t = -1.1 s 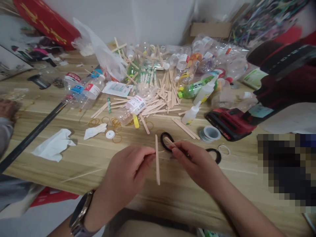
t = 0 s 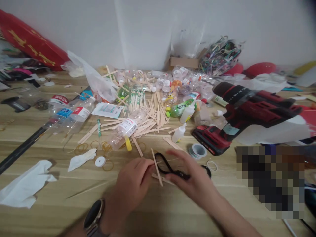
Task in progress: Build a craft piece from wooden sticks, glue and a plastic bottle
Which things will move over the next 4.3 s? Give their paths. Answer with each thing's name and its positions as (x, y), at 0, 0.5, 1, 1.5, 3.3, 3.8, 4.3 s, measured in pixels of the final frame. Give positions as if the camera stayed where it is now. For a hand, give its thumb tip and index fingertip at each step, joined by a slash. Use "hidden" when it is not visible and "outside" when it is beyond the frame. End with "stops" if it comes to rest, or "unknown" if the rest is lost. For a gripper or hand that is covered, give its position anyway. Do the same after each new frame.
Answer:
thin skewer with flat wooden crosspiece: (157, 166) (150, 170) (152, 202) (153, 179) (157, 185) stops
glue bottle with yellow-green label: (179, 134) (177, 134) (182, 156) (191, 160) hidden (179, 174) (181, 177)
left hand: (151, 166)/(155, 168) (145, 170)/(147, 178) (154, 199)/(150, 208) (154, 180)/(151, 185) (158, 185)/(155, 191) (159, 184)/(155, 192) (159, 183)/(155, 192)
right hand: (169, 170)/(167, 151) (177, 138)/(181, 137) (181, 161)/(176, 148) (194, 173)/(188, 149) unknown

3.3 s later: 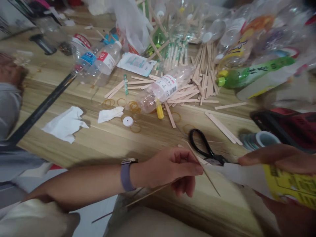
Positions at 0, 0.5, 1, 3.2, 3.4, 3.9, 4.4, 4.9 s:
left hand: (205, 170)/(197, 173) (209, 169)/(195, 173) (212, 170)/(196, 173) (211, 168)/(197, 173) stops

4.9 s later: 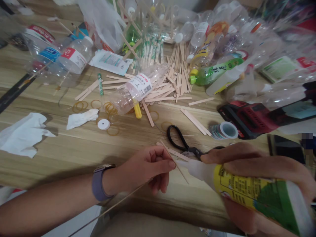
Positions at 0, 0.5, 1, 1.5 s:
right hand: (238, 221)/(228, 169) (229, 221)/(223, 173) unknown

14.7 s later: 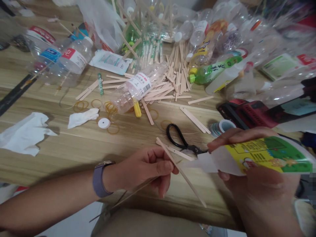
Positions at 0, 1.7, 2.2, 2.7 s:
thin skewer with flat wooden crosspiece: (177, 167) (172, 171) stops
left hand: (178, 163)/(173, 174) (174, 168)/(165, 169) (176, 170)/(166, 170) (177, 170)/(167, 171)

